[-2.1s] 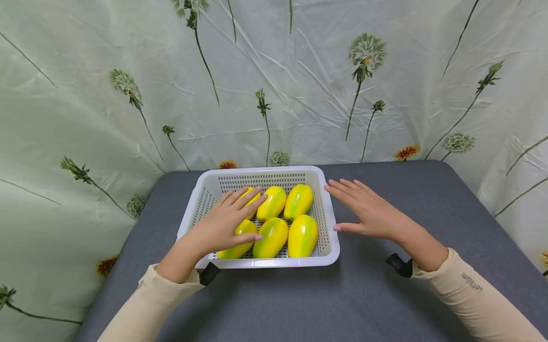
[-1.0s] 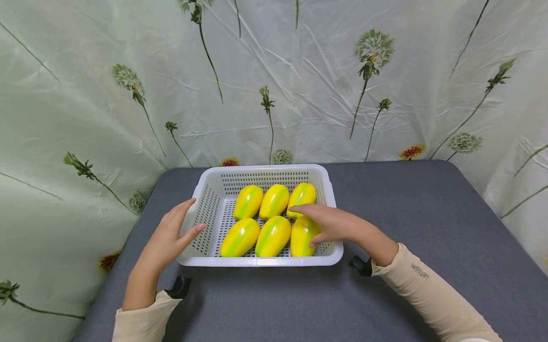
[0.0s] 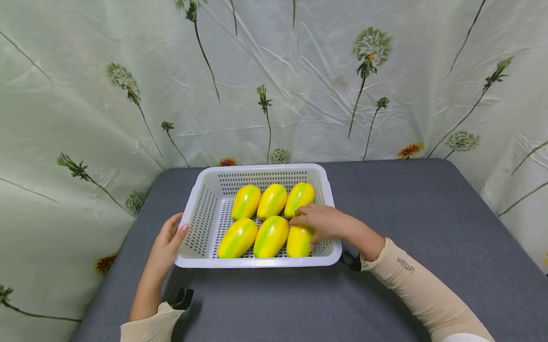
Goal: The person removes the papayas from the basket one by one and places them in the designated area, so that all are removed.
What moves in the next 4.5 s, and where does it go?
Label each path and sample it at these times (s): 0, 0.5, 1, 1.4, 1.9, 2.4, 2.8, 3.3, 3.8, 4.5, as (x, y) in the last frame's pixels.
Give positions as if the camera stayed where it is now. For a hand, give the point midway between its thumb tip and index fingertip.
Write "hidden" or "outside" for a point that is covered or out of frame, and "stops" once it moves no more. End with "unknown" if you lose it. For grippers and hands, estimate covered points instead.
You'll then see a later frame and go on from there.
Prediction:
yellow papaya: (301, 237) (298, 237) (295, 232) (303, 212) (340, 190) (355, 196) (352, 201) stops
right hand: (298, 238) (297, 236) (297, 229) (307, 212) (346, 192) (359, 196) (354, 200) (353, 200) (355, 197) (312, 207)

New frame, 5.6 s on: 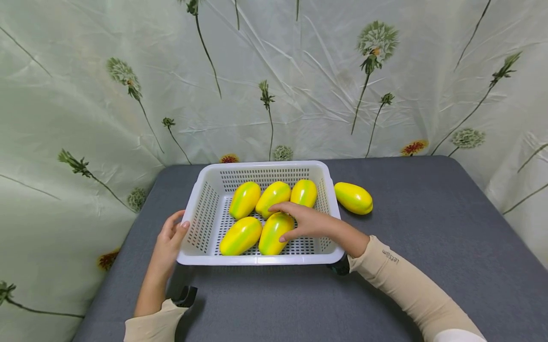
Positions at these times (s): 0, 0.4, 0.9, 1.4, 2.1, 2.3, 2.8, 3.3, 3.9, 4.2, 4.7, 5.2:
yellow papaya: (277, 233) (274, 234) (275, 234) (273, 228) (278, 202) (286, 199) (323, 195) (350, 200) (362, 210) (358, 217) (357, 220) (353, 218)
right hand: (271, 225) (274, 228) (278, 230) (276, 225) (285, 202) (294, 199) (331, 199) (360, 205) (369, 214) (362, 220) stops

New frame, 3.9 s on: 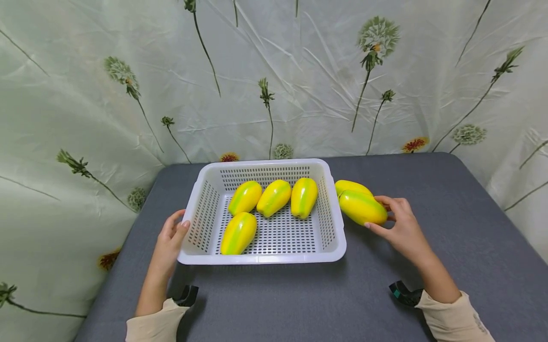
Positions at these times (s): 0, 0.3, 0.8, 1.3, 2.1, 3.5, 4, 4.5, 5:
yellow papaya: (363, 208) (359, 215) stops
right hand: (371, 213) (363, 218) (361, 220) (360, 219) (359, 203) (251, 207) (242, 224) (239, 227) (237, 226)

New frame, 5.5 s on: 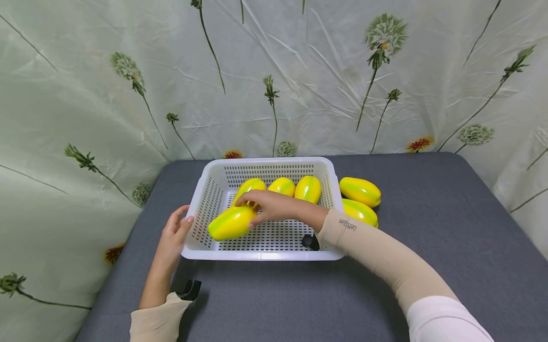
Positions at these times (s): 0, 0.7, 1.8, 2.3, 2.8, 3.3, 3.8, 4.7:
yellow papaya: (233, 222) (255, 205) (317, 205) (349, 214) (377, 226) (368, 240) (363, 245) (362, 249)
right hand: (239, 218) (265, 201) (331, 206) (365, 219) (393, 235) (380, 247) (369, 248) (371, 245)

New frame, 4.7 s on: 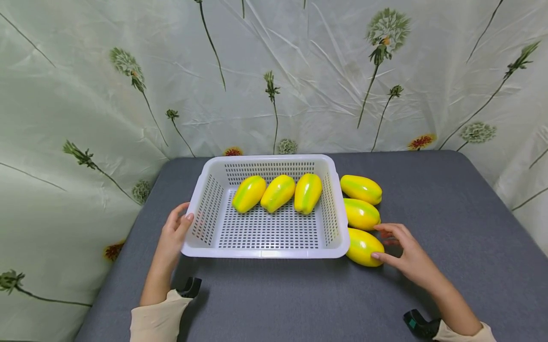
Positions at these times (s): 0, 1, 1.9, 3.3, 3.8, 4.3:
yellow papaya: (308, 194) (308, 194) (308, 194) (304, 197) (300, 204) (297, 209)
right hand: (372, 243) (362, 206) (294, 169) (288, 179) (292, 199) (290, 206)

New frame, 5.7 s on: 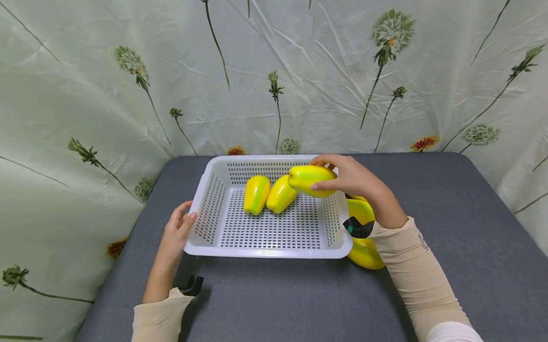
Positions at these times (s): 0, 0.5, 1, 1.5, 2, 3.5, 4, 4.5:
yellow papaya: (313, 181) (352, 177) (389, 188) (407, 190) (402, 197) (397, 198) stops
right hand: (309, 177) (349, 174) (389, 182) (409, 183) (403, 189) (403, 182) (398, 168) (371, 157)

